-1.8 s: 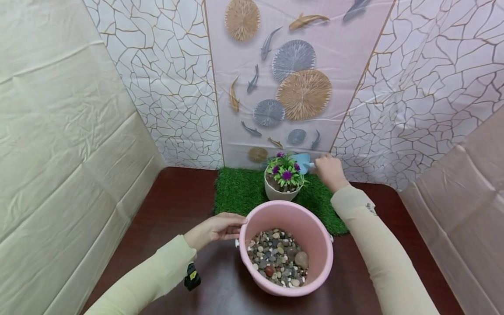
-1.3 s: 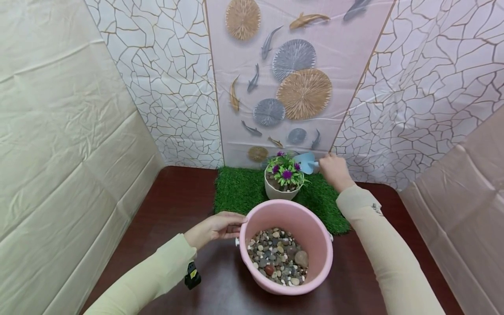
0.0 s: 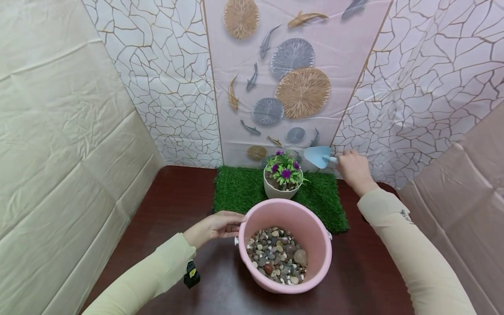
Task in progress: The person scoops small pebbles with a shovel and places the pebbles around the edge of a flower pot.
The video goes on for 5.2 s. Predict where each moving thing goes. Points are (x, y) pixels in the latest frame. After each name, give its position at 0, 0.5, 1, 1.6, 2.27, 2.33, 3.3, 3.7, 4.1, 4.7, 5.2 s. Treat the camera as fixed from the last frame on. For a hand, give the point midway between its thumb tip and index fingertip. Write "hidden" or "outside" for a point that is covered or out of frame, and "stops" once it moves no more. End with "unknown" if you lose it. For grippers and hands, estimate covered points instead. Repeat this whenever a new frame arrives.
light blue garden shovel: (324, 157) (325, 162) (318, 170) (300, 200) (295, 228) (294, 230) (275, 244) (276, 245) (275, 242) (281, 236) (288, 230)
scoop of small pebbles: hidden hidden hidden hidden hidden hidden hidden hidden (255, 245) (258, 239) (266, 230)
right hand: (343, 163) (345, 167) (340, 177) (325, 205) (319, 229) (318, 230) (297, 244) (297, 245) (297, 241) (303, 233) (311, 227)

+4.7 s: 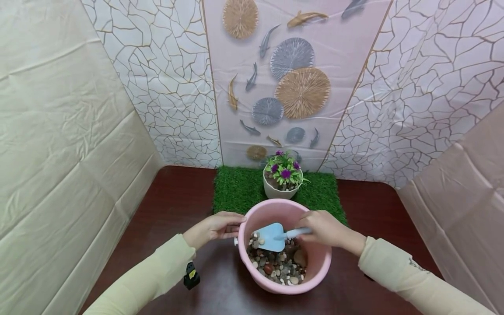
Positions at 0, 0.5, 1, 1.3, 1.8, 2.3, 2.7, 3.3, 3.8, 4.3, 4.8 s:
light blue garden shovel: (280, 236) (288, 230) (293, 224) (298, 219) (309, 209) (320, 199) (327, 191) (333, 179) (332, 177) (323, 178) (317, 174)
scoop of small pebbles: (257, 239) (266, 230) (270, 224) (274, 219) (285, 208) (296, 196) (305, 188) (310, 174) (311, 172) (305, 174) hidden
right hand: (303, 233) (311, 227) (316, 222) (321, 217) (332, 208) (342, 199) (349, 192) (352, 181) (350, 180) (340, 180) (333, 177)

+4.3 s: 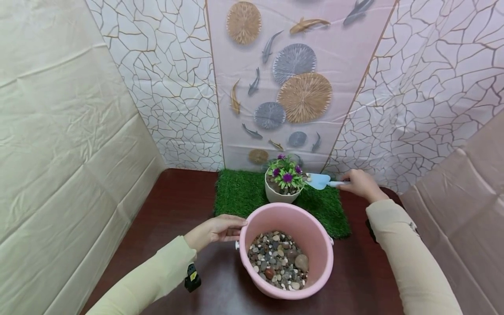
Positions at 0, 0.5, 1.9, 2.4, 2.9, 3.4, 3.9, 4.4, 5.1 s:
light blue garden shovel: (325, 182) (319, 177) (324, 168) (329, 171) (317, 180) (302, 203) (298, 224) (296, 238) (286, 257)
right hand: (342, 184) (335, 181) (341, 172) (347, 177) (339, 185) (327, 205) (324, 225) (317, 238) (308, 251)

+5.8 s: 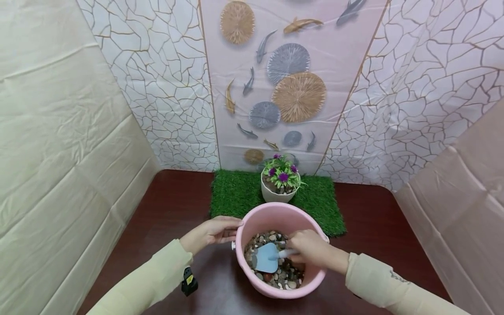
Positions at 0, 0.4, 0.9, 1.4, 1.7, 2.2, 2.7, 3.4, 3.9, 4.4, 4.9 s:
light blue garden shovel: (274, 256) (273, 254) (276, 248) (281, 239) (284, 233) (295, 215) (305, 204) (311, 200) (304, 199) (298, 193) (296, 188)
scoop of small pebbles: (254, 259) (251, 257) (254, 252) (255, 242) (259, 235) (269, 215) (281, 200) (289, 196) (283, 195) hidden hidden
right hand: (297, 252) (292, 249) (297, 243) (302, 235) (306, 230) (317, 215) (327, 206) (330, 202) (321, 201) (315, 196) (312, 189)

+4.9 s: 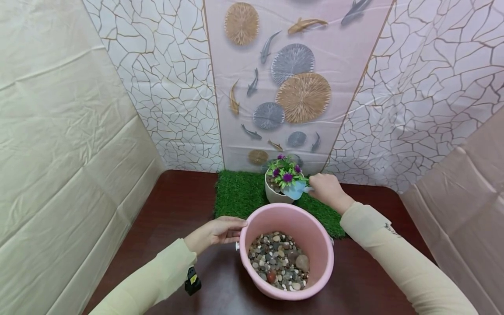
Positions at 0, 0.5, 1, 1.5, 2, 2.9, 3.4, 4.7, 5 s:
light blue garden shovel: (300, 189) (302, 190) (311, 193) (319, 200) (311, 201) (296, 231) (289, 236) (280, 245) (278, 242)
right hand: (317, 190) (321, 192) (330, 197) (338, 202) (333, 203) (317, 230) (309, 233) (300, 243) (301, 240)

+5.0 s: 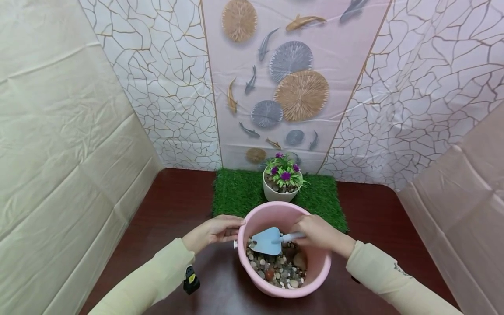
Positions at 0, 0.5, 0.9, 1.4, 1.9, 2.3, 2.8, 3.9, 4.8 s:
light blue garden shovel: (276, 241) (275, 237) (278, 234) (289, 222) (302, 210) (312, 202) (313, 200) (305, 187) (308, 196)
scoop of small pebbles: (253, 243) (252, 239) (252, 235) (262, 222) (276, 205) (287, 195) (289, 193) hidden hidden
right hand: (299, 238) (299, 235) (302, 231) (313, 220) (324, 210) (333, 204) (332, 203) (321, 192) (327, 198)

